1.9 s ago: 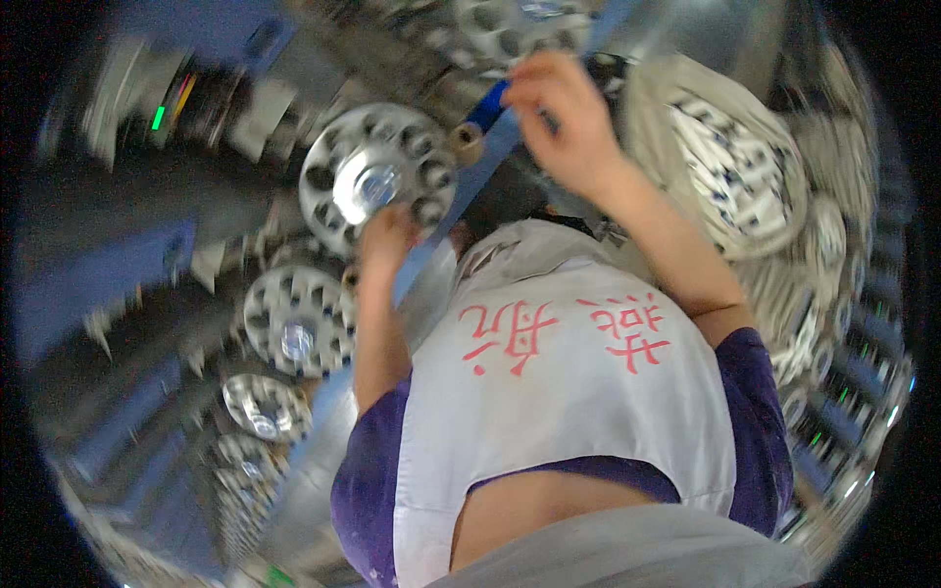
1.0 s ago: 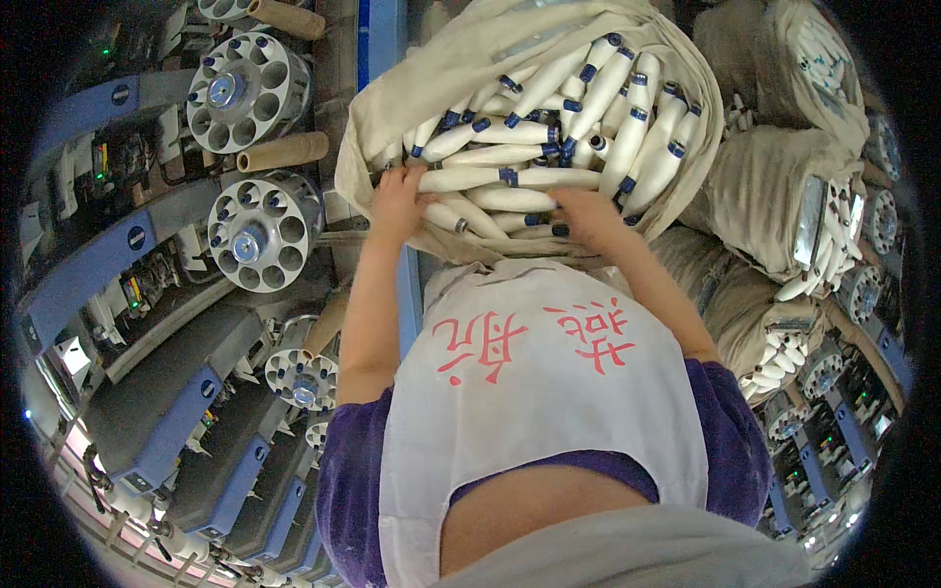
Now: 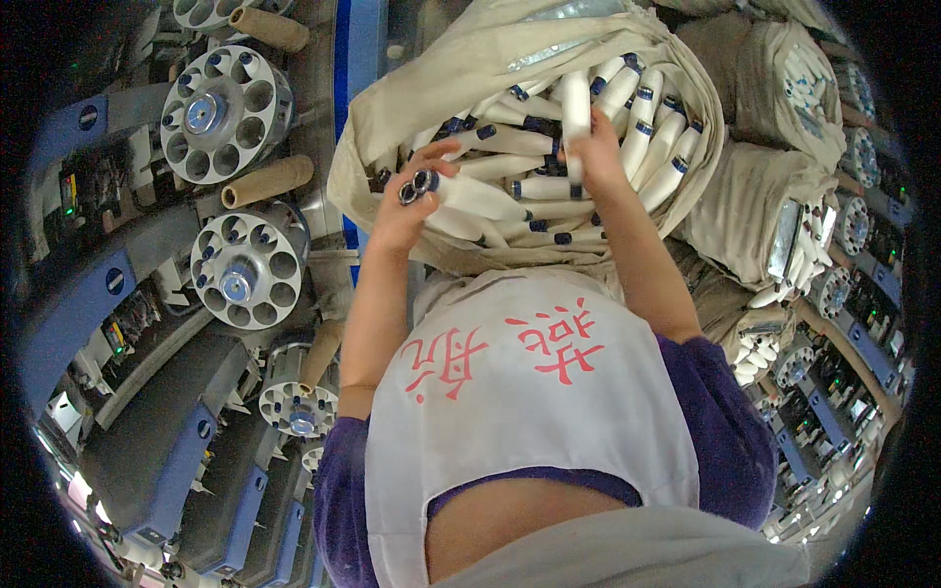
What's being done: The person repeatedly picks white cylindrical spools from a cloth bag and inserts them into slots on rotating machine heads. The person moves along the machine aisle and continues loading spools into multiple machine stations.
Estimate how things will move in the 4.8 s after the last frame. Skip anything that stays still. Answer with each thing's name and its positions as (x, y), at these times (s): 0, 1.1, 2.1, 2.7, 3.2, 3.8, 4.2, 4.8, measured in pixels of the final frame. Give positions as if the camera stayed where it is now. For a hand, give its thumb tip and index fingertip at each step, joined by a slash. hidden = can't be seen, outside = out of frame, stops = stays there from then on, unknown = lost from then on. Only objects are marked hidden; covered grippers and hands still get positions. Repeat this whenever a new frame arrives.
bunch of white spools: (468, 206) (376, 242) (238, 141) (266, 118) (262, 142) (273, 239) (319, 277) (330, 285)
left hand: (440, 196)/(452, 168) (289, 295)/(278, 201) (177, 193)/(183, 167) (172, 199)/(185, 155) (193, 208)/(201, 177) (233, 320)/(225, 291) (279, 327)/(280, 294) (312, 303)/(318, 289)
right hand: (563, 139)/(582, 105) (408, 102)/(406, 115) (262, 15)/(258, 21) outside/(333, 13) outside outside (304, 252)/(305, 248) (345, 278)/(339, 270)

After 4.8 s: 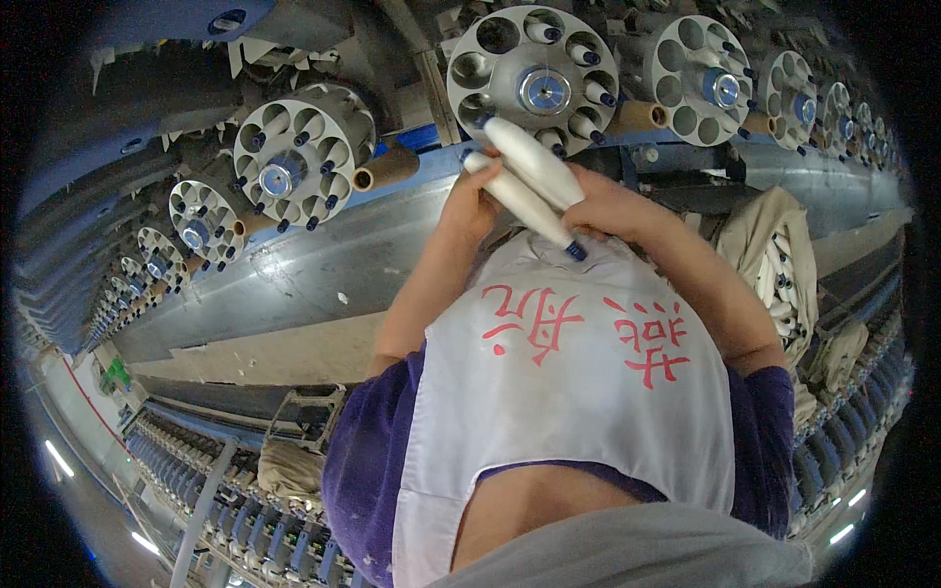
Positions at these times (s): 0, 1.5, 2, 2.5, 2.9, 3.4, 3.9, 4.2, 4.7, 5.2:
bunch of white spools: hidden hidden hidden (784, 223) (805, 262) (822, 282) (819, 274) (783, 204) (793, 194) (794, 188)
left hand: (492, 158)/(496, 153) (770, 180)/(778, 168) (746, 225)/(755, 211) (774, 226)/(782, 211) (821, 241)/(817, 238) (834, 272)/(824, 254) (840, 250)/(838, 237) (801, 155)/(796, 147) (809, 155)/(801, 143) (810, 155)/(803, 144)
right hand: (569, 220)/(553, 196) (766, 327)/(772, 323) (756, 314)/(769, 303) (774, 307)/(775, 320) (797, 297)/(800, 292) (811, 271)/(818, 261) (858, 233)/(845, 208) (793, 217)/(776, 219) (846, 235)/(839, 214) (867, 255)/(865, 256)

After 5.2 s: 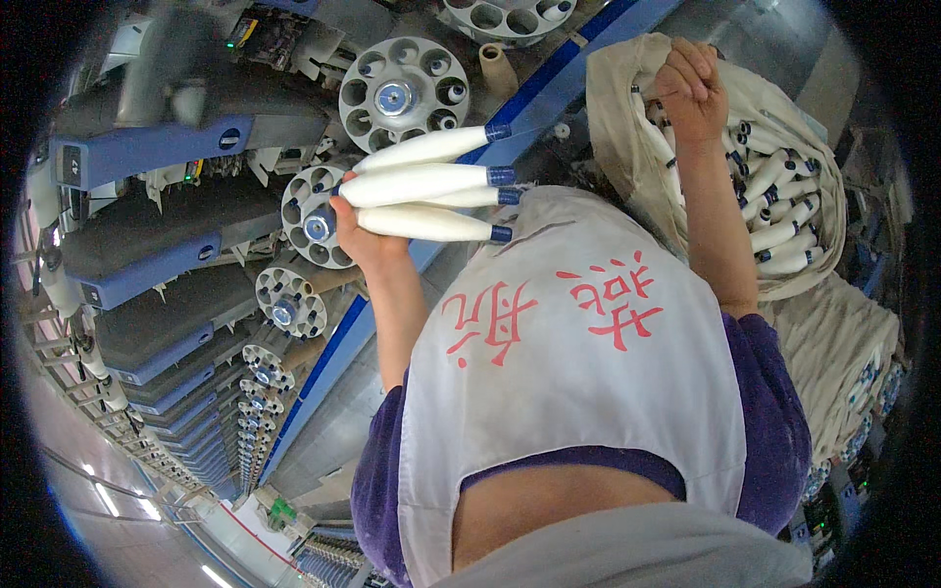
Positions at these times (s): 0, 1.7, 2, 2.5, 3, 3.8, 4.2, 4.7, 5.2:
bunch of white spools: (426, 185) (455, 157) (388, 214) (314, 248) (334, 277) (381, 251) (360, 299) (359, 249) hidden
left hand: (329, 200)/(351, 174) (369, 167)/(392, 145) (316, 253)/(326, 224) (274, 284)/(280, 258) (287, 292)/(296, 273) (363, 264)/(373, 255) (329, 279)/(342, 266) (335, 245)/(340, 239) (296, 162)/(293, 157)
right hand: (689, 39)/(678, 47) (533, 202)/(549, 191) (770, 91)/(771, 103) (375, 249)/(385, 266) (392, 147)/(388, 136) (383, 252)/(387, 240) (330, 258)/(333, 249) (328, 146)/(315, 142) (656, 226)/(654, 216)

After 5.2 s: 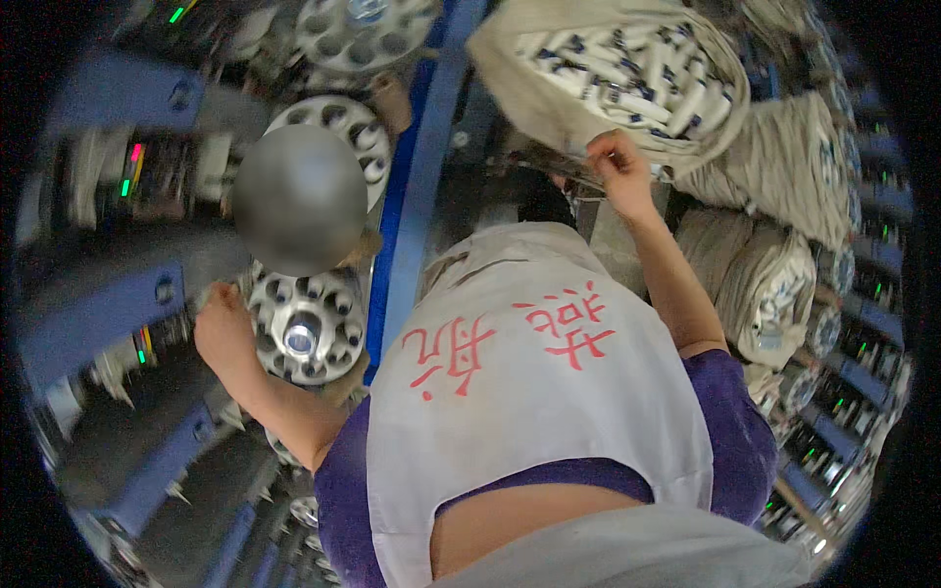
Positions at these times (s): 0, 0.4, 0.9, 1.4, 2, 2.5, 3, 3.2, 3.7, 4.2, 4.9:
bunch of white spools: hidden hidden (582, 78) (522, 64) (475, 63) (521, 38) outside outside outside outside (481, 68)
left hand: (238, 291)/(232, 288) (553, 99)/(558, 80) (597, 44)/(574, 28) (486, 27)/(476, 25) (381, 59)/(405, 41) (469, 9)/(478, 7) outside outside outside outside (426, 89)/(427, 64)
right hand: (596, 160)/(590, 152) (641, 135)/(629, 119) (613, 72)/(606, 54) (625, 22)/(613, 16) (636, 12)/(637, 23) (574, 38)/(566, 42) outside outside outside outside outside

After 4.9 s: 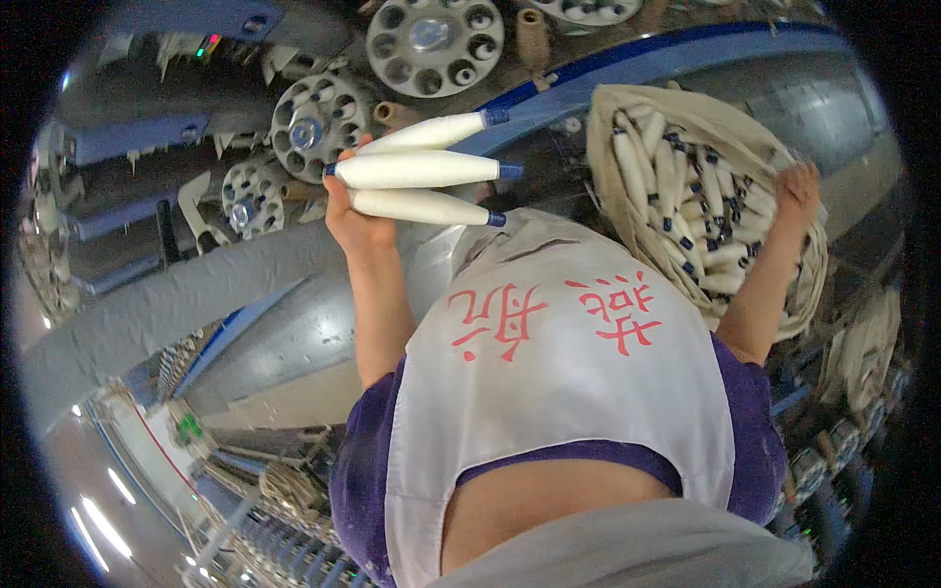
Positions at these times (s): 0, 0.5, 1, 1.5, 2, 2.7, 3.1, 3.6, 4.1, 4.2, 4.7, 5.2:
bunch of white spools: (423, 169) (334, 208) (343, 214) (316, 160) (299, 170) (299, 170) hidden hidden hidden hidden hidden hidden
bunch of white spools: hidden hidden hidden hidden hidden hidden hidden hidden hidden (650, 187) (698, 152) (656, 133)
left hand: (322, 180)/(350, 155) (260, 208)/(282, 190) (303, 207)/(315, 206) (285, 147)/(303, 138) (311, 164)/(329, 184) (310, 193)/(305, 184) (262, 129)/(261, 130) (675, 173)/(700, 174) (663, 168)/(660, 129) (672, 166)/(658, 131) (710, 118)/(705, 118) (649, 84)/(641, 64)
right hand: (804, 164)/(802, 176) (342, 188)/(352, 192) (313, 195)/(327, 206) (292, 165)/(307, 163) (199, 83)/(201, 89) (309, 71)/(302, 69) (569, 151)/(562, 141) (678, 260)/(685, 241) (730, 267)/(737, 251) (731, 272)/(736, 251) (695, 237)/(696, 220) (696, 113)/(691, 96)

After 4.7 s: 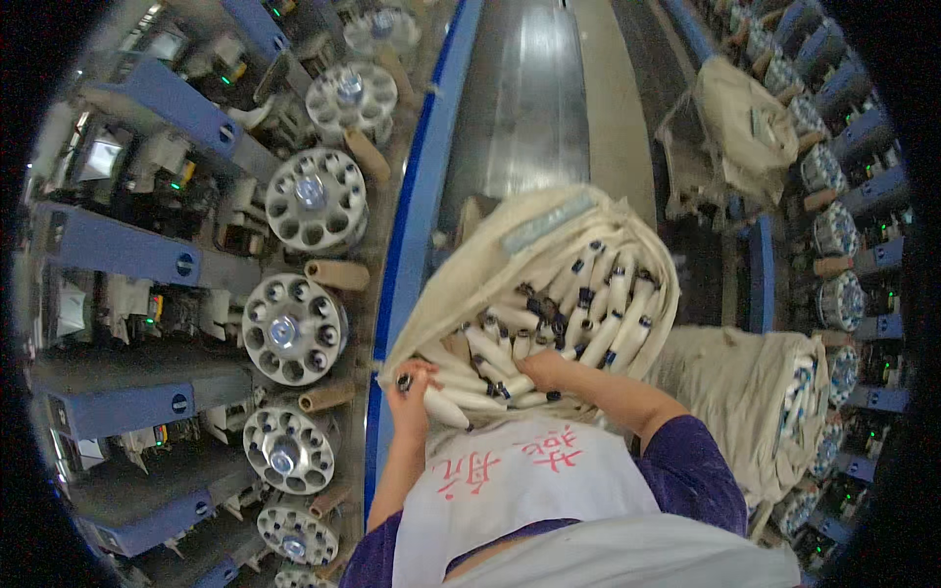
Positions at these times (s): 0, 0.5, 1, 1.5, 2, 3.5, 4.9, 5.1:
bunch of white spools: (441, 406) (396, 461) (340, 475) (348, 438) (345, 426) (344, 544) (298, 491) (304, 504)
left hand: (423, 370)/(423, 369) (358, 452)/(347, 427) (283, 472)/(295, 452) (286, 462)/(294, 441) (284, 450)/(291, 430) (309, 558)/(314, 544) (294, 492)/(298, 484) (297, 509)/(301, 509)
right hand: (535, 385)/(525, 370) (400, 415)/(393, 391) (377, 448)/(395, 457) (505, 232)/(499, 231) (426, 359)/(427, 359) (342, 511)/(355, 506) (274, 528)/(273, 525) (292, 471)/(286, 471)

